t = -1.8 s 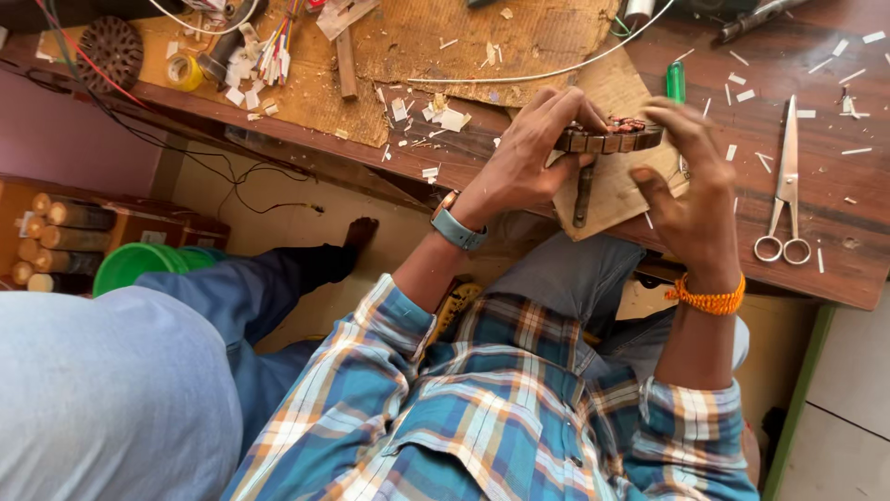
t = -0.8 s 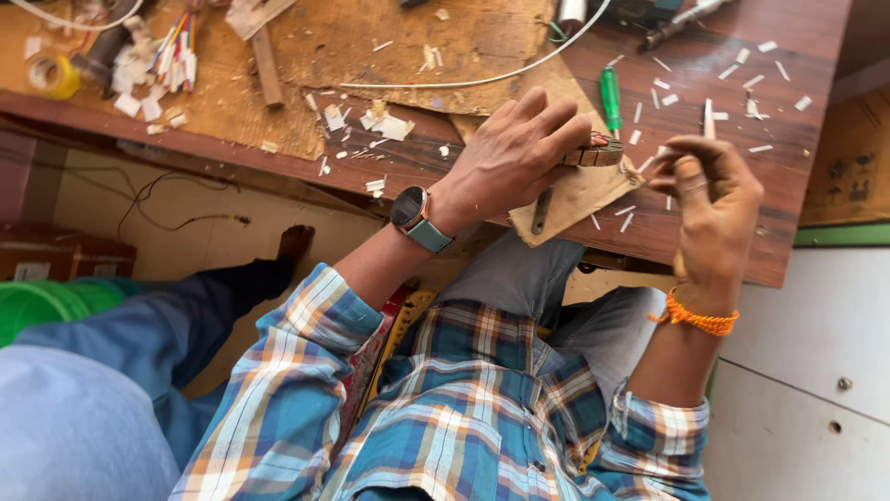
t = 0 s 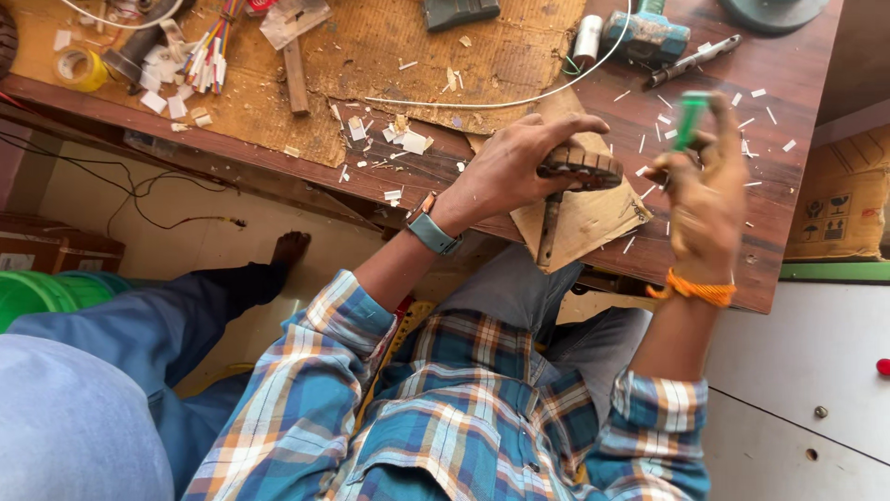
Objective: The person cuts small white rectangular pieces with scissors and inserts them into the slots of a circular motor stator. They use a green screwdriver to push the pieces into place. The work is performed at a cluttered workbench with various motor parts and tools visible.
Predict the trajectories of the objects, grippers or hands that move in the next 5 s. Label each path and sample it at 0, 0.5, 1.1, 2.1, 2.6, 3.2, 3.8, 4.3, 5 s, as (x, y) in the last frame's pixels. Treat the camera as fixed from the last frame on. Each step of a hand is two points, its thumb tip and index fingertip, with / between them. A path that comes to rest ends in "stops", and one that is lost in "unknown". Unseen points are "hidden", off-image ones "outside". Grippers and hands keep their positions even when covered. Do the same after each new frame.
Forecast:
copper-wound motor stator with shaft: (577, 168) (577, 165) (584, 165) (579, 162) (578, 165) (569, 154) (559, 170) (585, 174) (580, 182)
green screwdriver: (686, 134) (719, 193) (681, 173) (687, 171) (669, 174) (654, 199) (682, 167) (637, 147) (637, 147)
left hand: (584, 183)/(605, 122) (572, 186)/(599, 131) (588, 184)/(611, 133) (585, 185)/(609, 134) (585, 193)/(604, 144) (571, 180)/(580, 139) (549, 189)/(574, 153) (570, 192)/(600, 161) (552, 200)/(570, 166)
right hand: (664, 156)/(705, 101) (696, 190)/(698, 183) (644, 166)/(664, 160) (654, 167)/(676, 154) (639, 173)/(656, 168) (627, 192)/(637, 178) (664, 180)/(670, 175) (597, 192)/(616, 156) (572, 193)/(583, 160)

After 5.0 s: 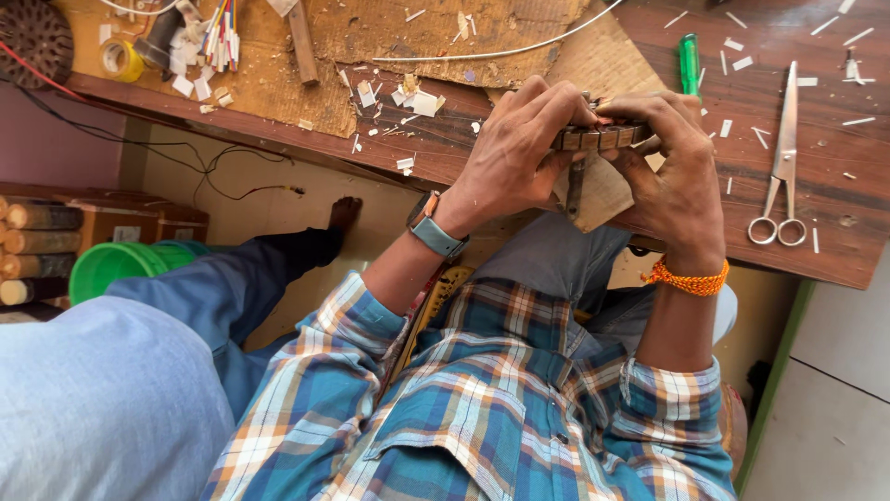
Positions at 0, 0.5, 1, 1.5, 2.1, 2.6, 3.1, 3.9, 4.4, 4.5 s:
copper-wound motor stator with shaft: (598, 136) (604, 133) (580, 129) stops
steel scissors: (784, 161) (784, 161) (784, 161) (784, 161) (784, 161) (784, 161) (776, 162) (616, 326) (629, 313) (628, 312)
small white insulation paper piece: (426, 104) (426, 104) (426, 104) (417, 91) (555, 259) (569, 271) (583, 307) (644, 263) (642, 272) (639, 272)
left hand: (572, 158)/(588, 117) (594, 148)/(597, 115) (421, 84)/(404, 83) (432, 83)/(414, 75) (541, 271)/(552, 237) (567, 289)/(577, 265) (574, 311)/(579, 298) (645, 258)/(650, 253) (646, 260)/(645, 262) (646, 261)/(645, 263)
right hand: (595, 148)/(607, 107) (603, 140)/(623, 94) (793, 213)/(785, 232) (826, 245)/(817, 240) (554, 267)/(557, 247) (575, 275)/(586, 280) (759, 225)/(785, 224) (572, 385)/(576, 317) (585, 385)/(578, 320) (584, 383)/(578, 320)

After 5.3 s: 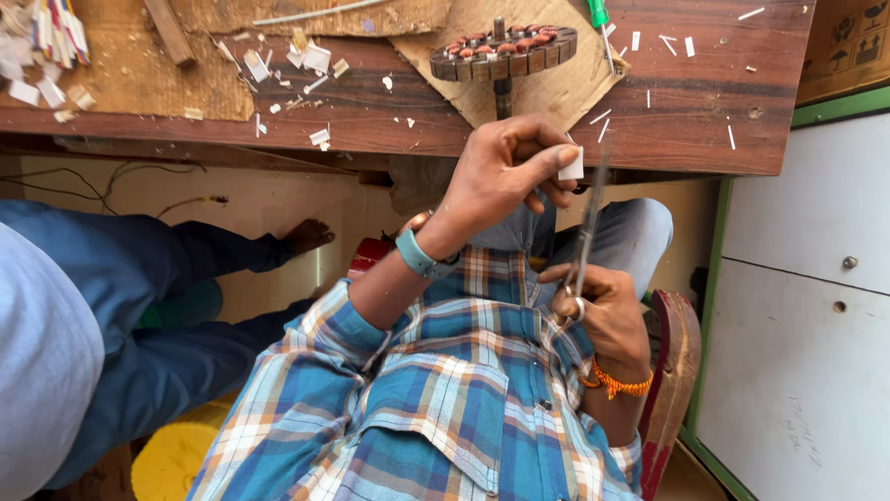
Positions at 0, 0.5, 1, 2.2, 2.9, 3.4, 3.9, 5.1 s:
steel scissors: (585, 239) (704, 210) (697, 192) (548, 231) (544, 223) (586, 202) (534, 219) (604, 228)
small white insulation paper piece: (570, 163) (577, 200) (577, 216) (540, 187) (533, 179) (520, 137) (527, 164) (528, 155)
left hand: (569, 151)/(570, 153) (570, 204)/(577, 197) (573, 208)/(583, 193) (536, 178)/(532, 179) (529, 167)/(527, 169) (512, 143)/(507, 128) (520, 160)/(518, 150) (522, 148)/(528, 141)
right hand: (563, 299)/(547, 275) (587, 216)/(617, 189) (577, 230)/(588, 213) (533, 316)/(517, 257) (529, 297)/(525, 262) (544, 275)/(541, 228) (511, 303)/(507, 253) (570, 277)/(569, 250)

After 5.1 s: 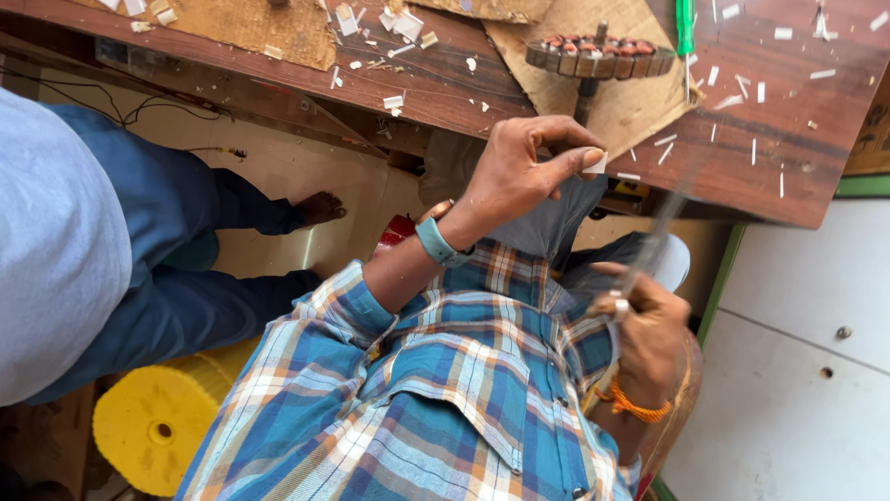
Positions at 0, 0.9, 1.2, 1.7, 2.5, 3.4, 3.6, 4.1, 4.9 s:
steel scissors: (648, 248) (773, 87) stops
small white insulation paper piece: (595, 163) (600, 208) (584, 193) hidden hidden hidden hidden hidden hidden
left hand: (592, 154)/(598, 149) (592, 203)/(591, 201) (584, 190)/(582, 189) (584, 166)/(584, 171) (608, 172)/(614, 159) (586, 177)/(584, 177) (581, 165)/(580, 166) (584, 162)/(578, 159) (568, 216)/(584, 190)
right hand: (600, 290)/(602, 265) (623, 206)/(630, 182) (589, 199)/(593, 186) (600, 178)/(606, 165) (616, 177)/(617, 167) (590, 187)/(603, 178) (586, 175)/(598, 164) (596, 165)/(596, 149) (591, 198)/(593, 196)

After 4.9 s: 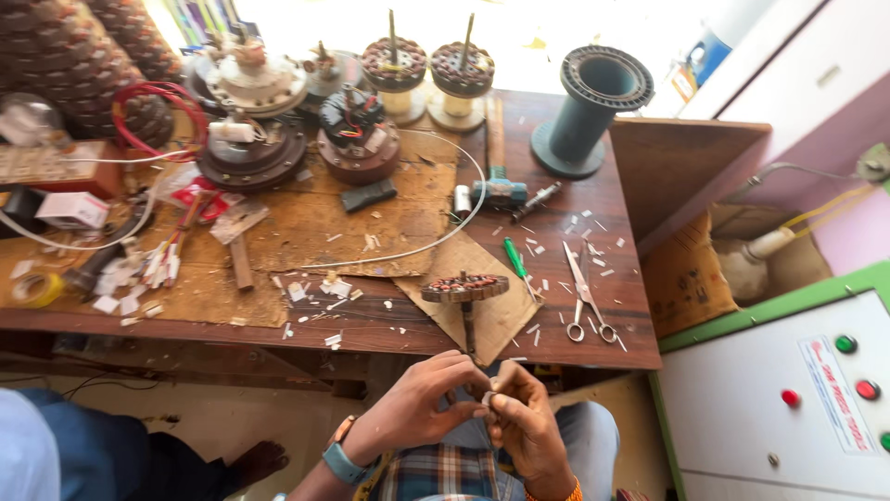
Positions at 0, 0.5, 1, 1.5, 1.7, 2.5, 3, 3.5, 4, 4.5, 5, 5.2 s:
copper-wound motor stator with shaft: (464, 288) (464, 288) (464, 288) (482, 286) (478, 299) (478, 276) (474, 286) (498, 292) (500, 284) (502, 287) stops
small white insulation paper piece: hidden hidden (518, 415) (568, 361) (517, 317) (490, 307) (481, 331) (543, 314) (511, 293) (517, 298) stops
left hand: (480, 412)/(485, 389) (466, 420)/(469, 404) (479, 367)/(485, 330) (482, 297)/(479, 266) (482, 304)/(475, 277) (483, 294)/(483, 269) (475, 307)/(486, 270) (495, 311)/(486, 287) (502, 306)/(486, 289) (508, 307)/(488, 297) (514, 308)/(491, 298) (516, 307)/(492, 298)
right hand: (498, 394)/(500, 392) (481, 409)/(482, 406) (527, 418)/(528, 413) (565, 361)/(573, 353) (520, 312)/(525, 313) (489, 300)/(499, 300) (483, 323)/(493, 325) (538, 310)/(544, 312) (516, 294)/(523, 291) (521, 296)/(529, 291) (524, 298)/(524, 299) (526, 298)/(524, 298)

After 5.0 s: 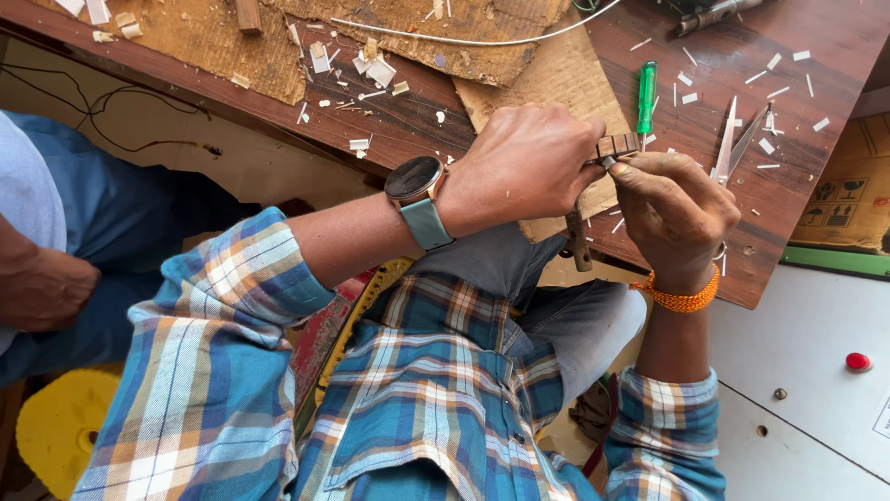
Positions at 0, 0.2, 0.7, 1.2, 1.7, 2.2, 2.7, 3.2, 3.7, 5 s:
copper-wound motor stator with shaft: (602, 150) (604, 150) (609, 148) (601, 144) (541, 187) (527, 198) (523, 213) (514, 198) (528, 196) (576, 149)
small white insulation paper piece: (608, 161) (609, 162) (614, 158) (578, 179) (541, 200) hidden hidden hidden hidden hidden
left hand: (599, 173)/(573, 148) (602, 173)/(574, 148) (603, 169)/(577, 147) (591, 166)/(569, 141) (528, 207)/(548, 154) (524, 216)/(515, 173) (514, 237)/(519, 181) (505, 229)/(504, 181) (521, 224)/(521, 167) (553, 157)/(582, 124)
right hand: (619, 163)/(619, 167) (622, 164)/(620, 166) (612, 157)/(615, 158) (618, 154)/(613, 156) (534, 200)/(567, 153) (522, 208)/(552, 183) (532, 223)/(560, 203) (511, 219)/(540, 205) (546, 211)/(572, 178) (650, 103)/(690, 45)

